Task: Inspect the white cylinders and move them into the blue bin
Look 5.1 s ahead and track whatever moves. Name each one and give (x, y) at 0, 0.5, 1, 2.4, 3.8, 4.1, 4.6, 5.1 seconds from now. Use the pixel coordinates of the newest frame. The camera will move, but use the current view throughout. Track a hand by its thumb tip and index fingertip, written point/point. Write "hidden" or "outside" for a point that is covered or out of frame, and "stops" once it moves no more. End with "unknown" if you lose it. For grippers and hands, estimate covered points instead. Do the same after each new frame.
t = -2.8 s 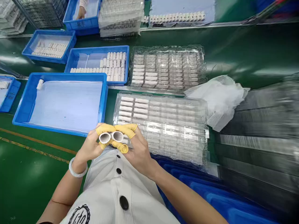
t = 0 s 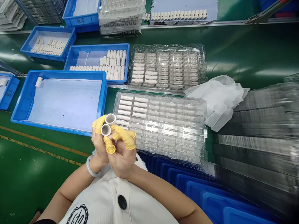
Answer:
white cylinder: (106, 130) (104, 130) (104, 131) (98, 135) (105, 133) (104, 133) (105, 132) (107, 131)
white cylinder: (110, 119) (109, 120) (110, 121) (118, 135) (123, 135) (122, 134) (122, 132) (124, 133)
left hand: (111, 128)/(109, 119) (110, 128)/(108, 120) (111, 129)/(108, 122) (95, 121)/(104, 124) (100, 123)/(110, 121) (99, 121)/(111, 120) (101, 118)/(113, 117) (104, 118)/(114, 124)
right hand: (108, 137)/(116, 128) (108, 138)/(113, 130) (108, 139)/(114, 131) (116, 125)/(113, 129) (118, 132)/(115, 129) (129, 118)/(114, 124) (127, 119)/(113, 119) (125, 125)/(119, 123)

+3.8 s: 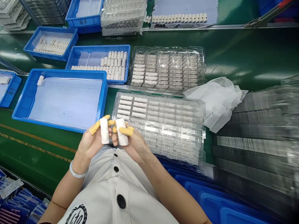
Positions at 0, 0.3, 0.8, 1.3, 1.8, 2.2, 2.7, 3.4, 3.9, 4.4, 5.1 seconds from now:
white cylinder: (105, 131) (103, 131) (103, 129) (105, 129) (103, 129) (105, 129) (103, 129) (104, 129) (103, 128) (116, 130) (139, 119)
white cylinder: (122, 132) (121, 131) (122, 129) (124, 129) (122, 130) (124, 130) (124, 129) (126, 131) (122, 131) (127, 131) (136, 123)
left hand: (100, 120)/(109, 118) (99, 118)/(110, 118) (100, 115)/(112, 115) (103, 116)/(113, 121) (99, 116)/(113, 119) (101, 117)/(112, 117) (102, 117)/(113, 119) (101, 117)/(114, 118) (102, 118)/(111, 118) (113, 128)/(113, 122) (92, 113)/(93, 111)
right hand: (117, 129)/(115, 126) (128, 116)/(113, 121) (126, 117)/(113, 117) (124, 121)/(118, 120) (127, 117)/(114, 118) (123, 122)/(118, 121) (130, 115)/(116, 117) (121, 124)/(119, 124) (126, 118)/(117, 119) (121, 126)/(119, 126) (137, 124)/(134, 119)

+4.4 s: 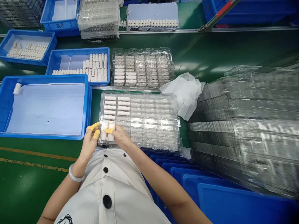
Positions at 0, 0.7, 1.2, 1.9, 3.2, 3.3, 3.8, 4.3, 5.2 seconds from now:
white cylinder: (104, 131) (125, 117) stops
white cylinder: (111, 131) (121, 121) (120, 119) (127, 118) (122, 123) stops
white cylinder: (17, 88) (17, 88) (17, 83) (27, 75) (89, 122) (83, 122) (62, 125) (55, 132) (30, 135)
left hand: (98, 130)/(98, 124) (76, 118)/(78, 115) (32, 86)/(29, 85) (38, 78)/(35, 80) (102, 137)/(99, 125) (102, 137)/(98, 125) (96, 135)/(94, 127) (90, 137)/(86, 128) (89, 139)/(82, 131)
right hand: (106, 127)/(105, 126) (123, 122)/(120, 117) (121, 124)/(118, 116) (123, 120)/(122, 114) (100, 137)/(100, 121) (101, 136)/(96, 127) (96, 127)/(97, 130) (95, 130)/(93, 126) (90, 141)/(91, 125)

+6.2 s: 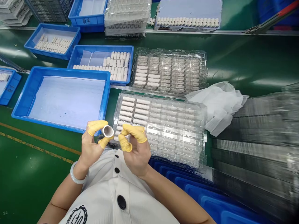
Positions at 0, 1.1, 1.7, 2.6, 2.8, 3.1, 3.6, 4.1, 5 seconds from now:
left hand: (110, 136)/(107, 126) (104, 125)/(107, 125) (101, 122)/(105, 113) (94, 118)/(103, 117) (107, 126)/(106, 116) (103, 123)/(107, 115) (104, 126)/(106, 115) (102, 129)/(103, 116) (100, 129)/(100, 118)
right hand: (121, 135)/(123, 126) (118, 134)/(114, 129) (117, 132)/(114, 132) (111, 137)/(112, 132) (111, 137)/(114, 131) (112, 138)/(115, 131) (111, 138)/(116, 127) (114, 135)/(113, 131) (118, 134)/(115, 129)

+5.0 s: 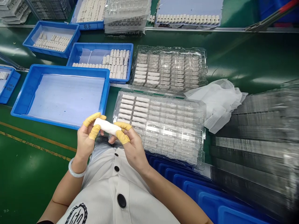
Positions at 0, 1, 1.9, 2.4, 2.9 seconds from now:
white cylinder: (107, 127) (113, 124) (136, 130) (137, 130) (138, 128)
left hand: (99, 126)/(99, 115) (103, 124)/(103, 112) (67, 127)/(63, 124) (62, 121)/(61, 121) (65, 120)/(64, 117)
right hand: (116, 130)/(114, 125) (119, 131)/(127, 115) (140, 134)/(135, 127) (139, 137)/(136, 131) (94, 115)/(101, 106)

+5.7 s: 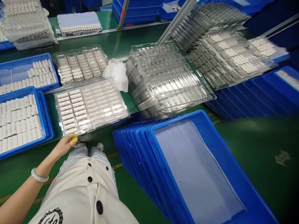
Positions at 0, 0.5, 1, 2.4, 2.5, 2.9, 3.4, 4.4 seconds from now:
white cylinder: hidden (29, 110) (33, 118) outside outside outside outside (23, 118)
white cylinder: hidden (33, 109) (40, 118) (3, 121) (5, 120) (16, 117) (19, 116) (40, 115)
left hand: (78, 143)/(77, 137) (53, 132)/(54, 131) (42, 115)/(41, 113) (25, 128)/(17, 116) (28, 128)/(19, 116) (33, 127)/(23, 113) (34, 126)/(25, 115) (35, 123)/(37, 119)

